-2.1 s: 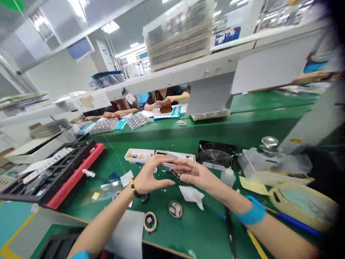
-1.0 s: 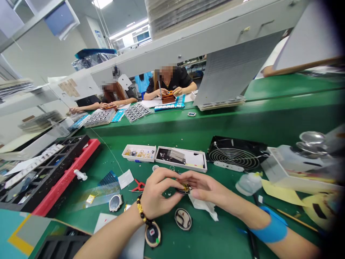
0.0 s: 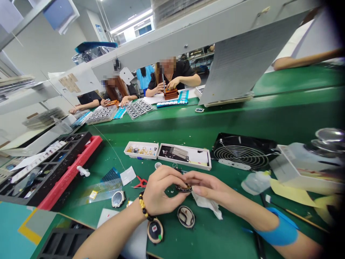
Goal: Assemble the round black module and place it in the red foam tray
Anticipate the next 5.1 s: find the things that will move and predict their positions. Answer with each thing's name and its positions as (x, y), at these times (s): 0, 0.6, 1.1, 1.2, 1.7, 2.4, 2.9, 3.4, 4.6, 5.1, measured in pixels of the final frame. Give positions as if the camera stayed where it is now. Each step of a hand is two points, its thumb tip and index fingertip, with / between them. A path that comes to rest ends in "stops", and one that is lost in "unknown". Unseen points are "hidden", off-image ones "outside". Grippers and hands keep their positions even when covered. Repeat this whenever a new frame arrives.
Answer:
round black module with yellow circuitry: (183, 188) (183, 187) (185, 179) (185, 175) (182, 183) stops
left hand: (189, 192)/(187, 189) (186, 189)/(188, 188) (180, 186)/(189, 172) (179, 185)/(184, 162) (185, 183)/(179, 176) (185, 183)/(179, 179) (183, 183)/(179, 180) stops
right hand: (191, 186)/(179, 181) (191, 187)/(177, 177) (187, 185)/(179, 169) (187, 181)/(182, 167) (183, 189)/(176, 171) (187, 181)/(178, 174) (188, 180)/(180, 178) stops

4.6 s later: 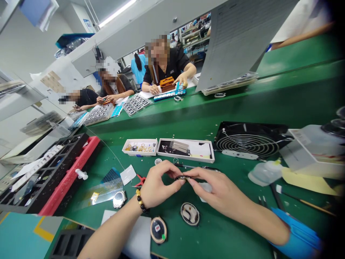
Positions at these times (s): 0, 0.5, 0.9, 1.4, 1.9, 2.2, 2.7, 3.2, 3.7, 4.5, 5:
round black module with yellow circuitry: (182, 178) (183, 177) (183, 176) (184, 175) (184, 173) (184, 174) (184, 173) (184, 174) (185, 171) stops
left hand: (184, 181)/(181, 179) (185, 181)/(182, 178) (183, 180)/(180, 175) (183, 174)/(181, 167) (180, 170)/(180, 166) (181, 173)/(180, 167) (179, 171)/(179, 167) (179, 170)/(178, 168) (181, 172)/(179, 166) stops
right hand: (190, 179)/(182, 177) (191, 178)/(182, 177) (187, 180)/(179, 172) (186, 174)/(182, 167) (186, 171)/(184, 164) (187, 170)/(184, 164) (187, 172)/(185, 165) (187, 174)/(185, 162) (186, 167)/(184, 159) stops

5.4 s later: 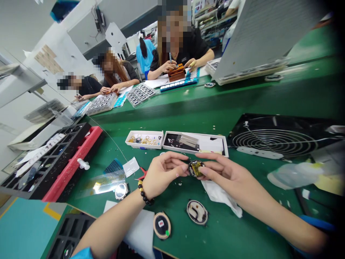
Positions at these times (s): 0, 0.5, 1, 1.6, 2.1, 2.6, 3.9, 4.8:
left hand: (191, 167)/(188, 160) (189, 162)/(188, 162) (193, 166)/(190, 164) (192, 165)/(188, 162) (193, 166)/(189, 163) (195, 172)/(190, 165) (196, 174)/(189, 168) (195, 173)/(187, 166)
right hand: (198, 165)/(195, 157) (198, 169)/(194, 159) (207, 160)/(196, 156) (205, 164)/(197, 155) (204, 167)/(197, 156) (203, 170)/(193, 160) (204, 173)/(192, 165) (203, 174)/(191, 165)

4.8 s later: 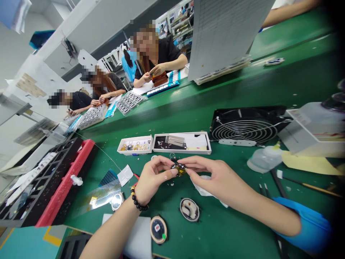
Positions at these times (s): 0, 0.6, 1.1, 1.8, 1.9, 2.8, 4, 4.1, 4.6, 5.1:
round black module with yellow circuitry: (178, 169) (177, 168) (178, 169) (178, 170) (178, 170) (177, 171) (180, 175) stops
right hand: (187, 171)/(177, 164) (184, 165)/(176, 162) (184, 165)/(177, 163) (186, 170)/(173, 163) (186, 170)/(172, 163) (186, 168)/(176, 169) (185, 167)/(178, 169) (185, 167)/(178, 170) (183, 167)/(179, 170) (183, 168)/(179, 172)

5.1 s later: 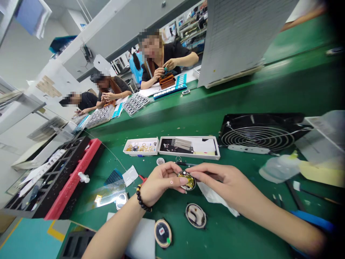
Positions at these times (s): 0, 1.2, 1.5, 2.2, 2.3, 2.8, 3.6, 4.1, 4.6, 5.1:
round black module with yellow circuitry: (187, 181) (185, 177) (175, 167) (172, 168) (173, 169) (176, 176) (183, 181) stops
long black tweezers: (287, 229) (287, 229) (287, 229) (287, 229) (297, 225) (222, 162) (232, 173) (232, 174) (233, 175) (231, 179)
left hand: (189, 182)/(181, 175) (185, 178)/(178, 172) (176, 166)/(173, 163) (178, 170)/(181, 169) (178, 169)/(181, 170) (189, 179)/(183, 173) (196, 185)/(192, 180) (195, 182)/(191, 179) stops
right hand: (191, 172)/(187, 176) (194, 169)/(184, 169) (205, 170)/(191, 168) (294, 229)/(273, 223) (264, 211)/(253, 206) (202, 162)/(204, 157) (200, 171)/(189, 172) (201, 172)/(189, 175) (199, 172)/(187, 176) (201, 175)/(186, 174)

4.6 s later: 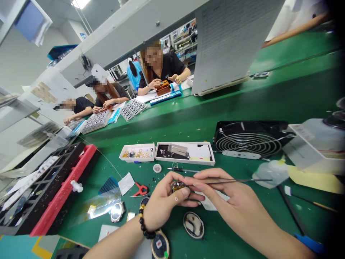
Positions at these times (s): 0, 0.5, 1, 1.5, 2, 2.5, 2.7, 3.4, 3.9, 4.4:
long black tweezers: (226, 181) (225, 185) (221, 191) (222, 195) (222, 192) (225, 195) (225, 194) (228, 189) (225, 188) (221, 197)
right hand: (195, 179)/(184, 183) (197, 181)/(182, 180) (195, 186)/(183, 181) (195, 187)/(186, 184) (195, 185)/(186, 180) (195, 187)/(186, 179) (195, 186)/(186, 179) (196, 184)/(185, 180) (194, 185)/(184, 179) (195, 188)/(186, 185)

